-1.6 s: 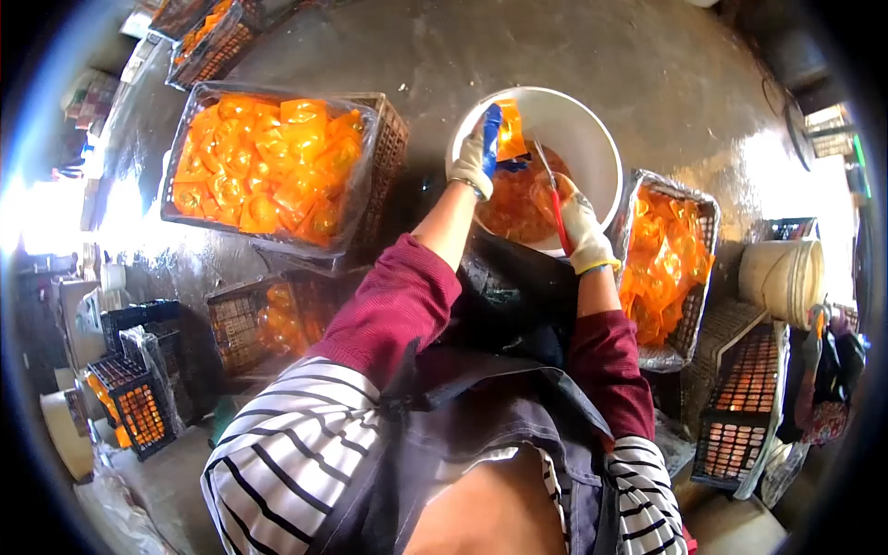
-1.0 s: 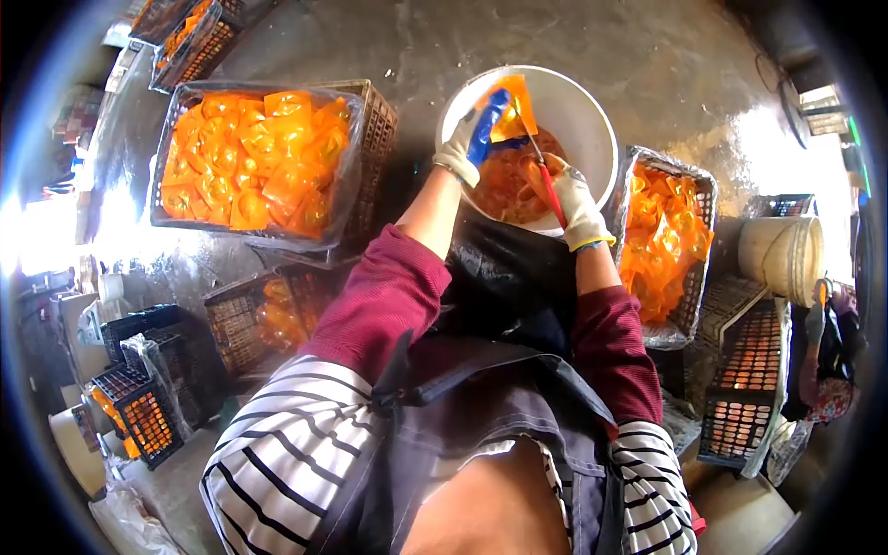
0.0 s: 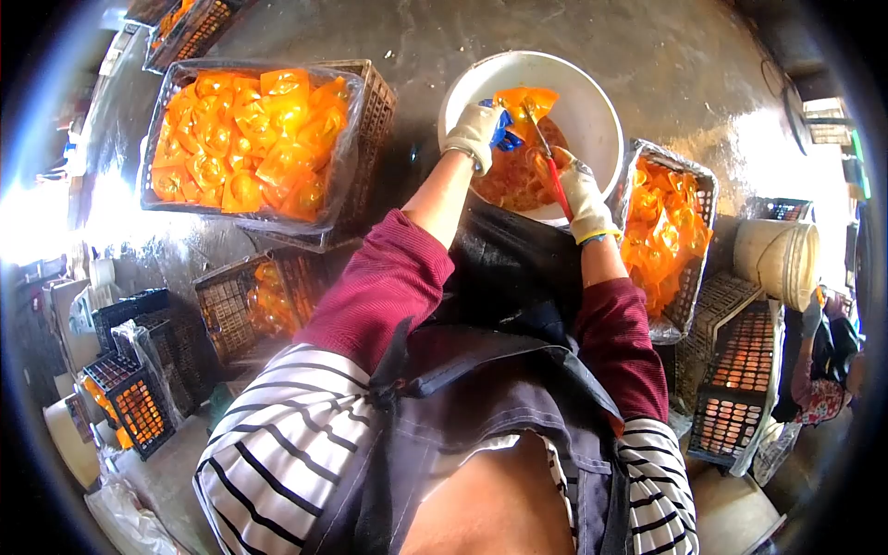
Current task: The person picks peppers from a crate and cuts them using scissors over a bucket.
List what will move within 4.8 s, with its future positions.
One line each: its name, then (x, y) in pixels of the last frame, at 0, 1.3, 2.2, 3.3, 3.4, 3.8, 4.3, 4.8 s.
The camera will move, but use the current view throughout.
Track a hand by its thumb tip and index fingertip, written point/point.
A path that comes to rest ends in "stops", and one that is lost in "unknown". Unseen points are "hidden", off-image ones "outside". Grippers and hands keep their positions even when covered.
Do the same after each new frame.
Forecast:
red-handled scissors: (549, 161) (554, 155) (558, 166) (555, 180) (540, 170) stops
orange pepper piece: (526, 105) (538, 117) (544, 118) hidden hidden hidden hidden hidden
orange pepper piece: hidden hidden hidden (398, 104) (437, 91) (515, 106) (537, 115) (526, 118)
left hand: (494, 108)/(500, 117) (510, 99)/(520, 94) (531, 134)/(516, 102) (379, 101)/(388, 84) (414, 77)/(431, 73) (498, 88)/(507, 81) (516, 116)/(514, 121) (512, 117)/(512, 113)
right hand: (539, 161)/(543, 151) (535, 157)/(537, 150) (565, 159)/(566, 147) (553, 154)/(540, 145) (518, 167)/(516, 155) (525, 163)/(527, 159) (541, 160)/(544, 147) (530, 165)/(536, 162)

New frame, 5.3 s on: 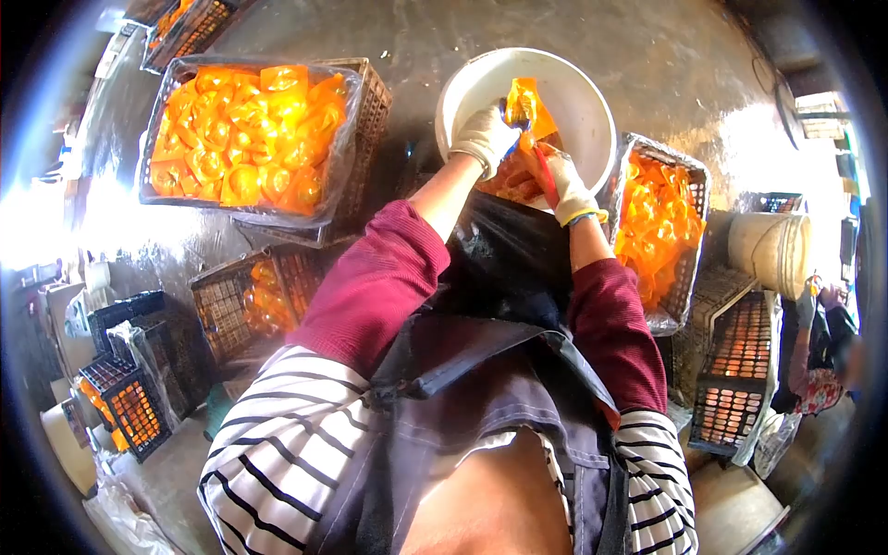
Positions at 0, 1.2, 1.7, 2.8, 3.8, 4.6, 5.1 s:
red-handled scissors: (540, 160) (603, 168) (593, 164) (590, 157) (536, 158) stops
orange pepper piece: hidden hidden hidden (362, 80) (513, 103) stops
left hand: (520, 124)/(516, 107) (303, 126)/(299, 119) (315, 128)/(304, 111) (355, 62)/(361, 52) (501, 73)/(516, 64) (519, 114)/(519, 107) (511, 105)/(523, 110)
right hand: (528, 149)/(526, 147) (634, 149)/(610, 130) (616, 139)/(592, 127) (588, 133)/(568, 129) (520, 156)/(516, 151) (537, 153)/(536, 141) (530, 152)/(540, 139)

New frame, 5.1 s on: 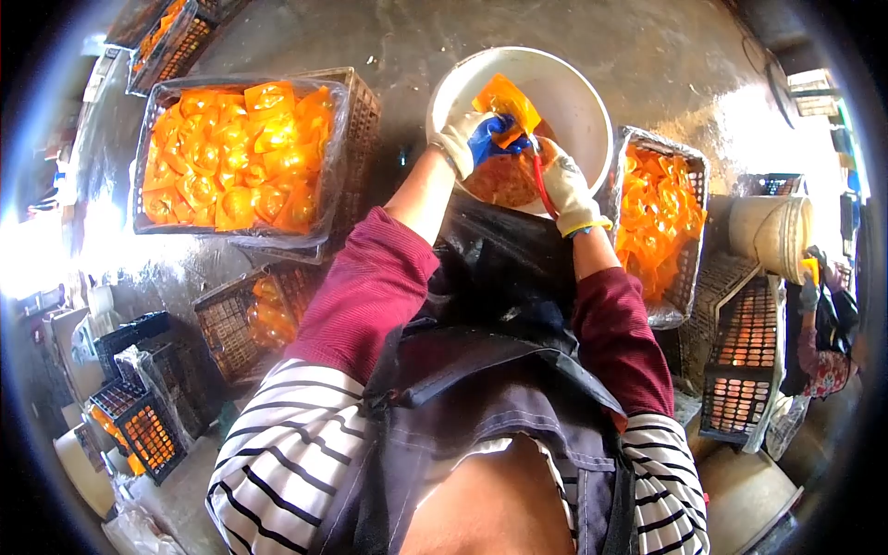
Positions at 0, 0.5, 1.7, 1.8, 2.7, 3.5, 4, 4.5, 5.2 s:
red-handled scissors: (537, 161) (536, 158) (544, 160) (546, 159) (595, 220) (323, 90) (363, 91) (409, 56) (528, 150)
plastic-lined crate of orange peppers: (239, 157) (239, 157) (239, 157) (239, 157) (239, 157) (234, 165) (255, 154) (286, 121) (278, 109)
orange pepper piece: (508, 108) (520, 112) (527, 116) (531, 116) hidden hidden hidden hidden hidden
left hand: (502, 110)/(515, 113) (509, 122)/(509, 128) (507, 106)/(507, 103) (512, 116)/(516, 114) (207, 232)/(194, 238) (239, 215)/(226, 215) (247, 211)/(231, 209) (260, 173)/(239, 172) (347, 152)/(342, 142)
right hand: (525, 156)/(534, 141) (524, 159)/(529, 148) (527, 155)/(530, 151) (535, 155)/(539, 149) (606, 163)/(576, 161) (309, 84)/(313, 76) (346, 87)/(353, 82) (403, 60)/(403, 52) (513, 154)/(513, 129)

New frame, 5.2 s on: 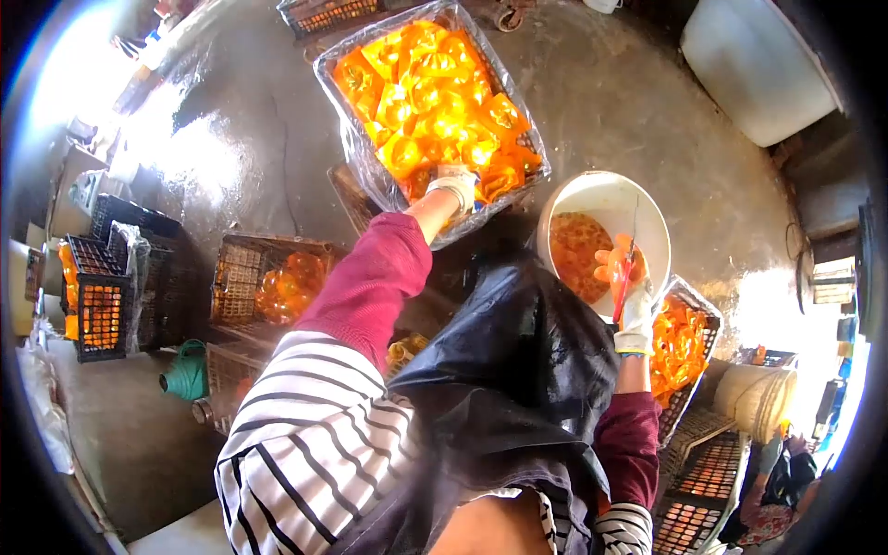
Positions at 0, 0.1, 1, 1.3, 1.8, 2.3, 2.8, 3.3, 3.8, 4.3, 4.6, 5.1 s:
red-handled scissors: (627, 261) (622, 263) (645, 273) (632, 240) (618, 264) (621, 253) (612, 253) (614, 257) (622, 249) (622, 257) (642, 286) (658, 287)
orange pepper piece: hidden hidden (529, 131) (566, 176) (600, 202) (624, 200) (616, 212) (608, 230) (626, 215) (626, 220) (681, 235) hidden
left hand: (471, 192)/(469, 181) (470, 197)/(468, 183) (544, 148)/(538, 128) (573, 183)/(564, 171) (604, 175)/(606, 181) (620, 206)/(618, 190) (598, 208)/(599, 213) (589, 217)/(590, 221) (619, 202)/(616, 200) (617, 211)/(609, 202) (574, 162)/(557, 143) (464, 133)/(437, 103)
right hand: (619, 259)/(621, 242) (617, 261)/(616, 245) (652, 286)/(641, 283) (634, 257)/(631, 255) (608, 257)/(606, 251) (615, 250)/(611, 245) (605, 251)/(607, 244) (608, 250)/(602, 250) (615, 242)/(607, 239) (617, 258)/(619, 247) (664, 255)/(649, 249) (685, 272)/(667, 251)

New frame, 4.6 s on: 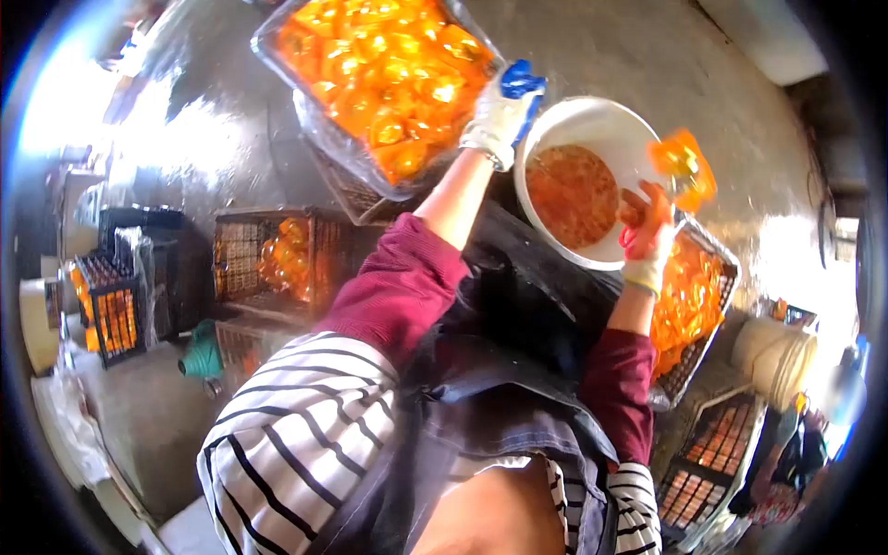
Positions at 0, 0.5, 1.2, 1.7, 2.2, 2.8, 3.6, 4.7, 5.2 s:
red-handled scissors: (638, 229) (658, 230) (637, 217) (613, 210) (608, 201) (609, 199) (609, 197) (603, 201) (612, 195)
orange pepper piece: hidden hidden hidden (565, 95) (595, 135) (600, 137) (602, 136) (596, 156) (611, 151)
left hand: (537, 87)/(518, 68) (419, 74)/(386, 48) (357, 74)/(399, 54) (552, 89)/(554, 88) (590, 102)/(611, 117) (593, 140)/(593, 139) (575, 151)/(577, 151) (577, 143)/(572, 144) (597, 140)/(592, 143)
right hand: (662, 193)/(646, 185) (689, 214)/(668, 188) (669, 198)/(646, 183) (606, 193)/(602, 180) (596, 192)/(591, 187) (597, 191)/(597, 190) (599, 193)/(601, 186) (589, 193)/(588, 193) (601, 188)/(595, 182)

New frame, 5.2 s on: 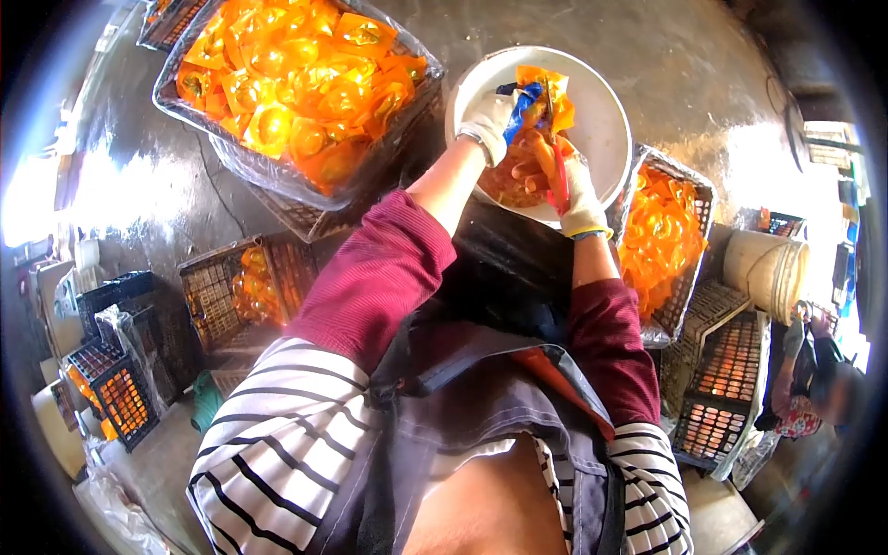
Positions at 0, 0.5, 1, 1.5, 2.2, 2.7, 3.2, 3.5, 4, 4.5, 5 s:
red-handled scissors: (556, 147) (572, 155) (621, 181) (588, 161) (556, 164) (552, 158) (552, 157) (551, 157) (546, 158) (555, 146) (552, 156)
orange pepper piece: hidden hidden hidden hidden (425, 58) (522, 92) (533, 94) (532, 97) (528, 100) (544, 97) (541, 100)
left hand: (527, 92)/(524, 96) (530, 107)/(523, 93) (346, 111)/(319, 94) (379, 119)/(385, 85) (420, 54)/(426, 49) (508, 76)/(520, 79) (501, 96)/(501, 95) (505, 99)/(504, 107) (499, 102)/(498, 107) (522, 83)/(530, 80) (521, 105)/(514, 99)
right hand: (543, 143)/(535, 137) (575, 146)/(566, 137) (664, 178)/(629, 143) (621, 136)/(589, 120) (550, 151)/(542, 133) (537, 152)/(531, 147) (536, 151)/(532, 144) (535, 152)/(534, 142) (534, 153)/(533, 144) (534, 144)/(535, 140) (544, 148)/(542, 139)

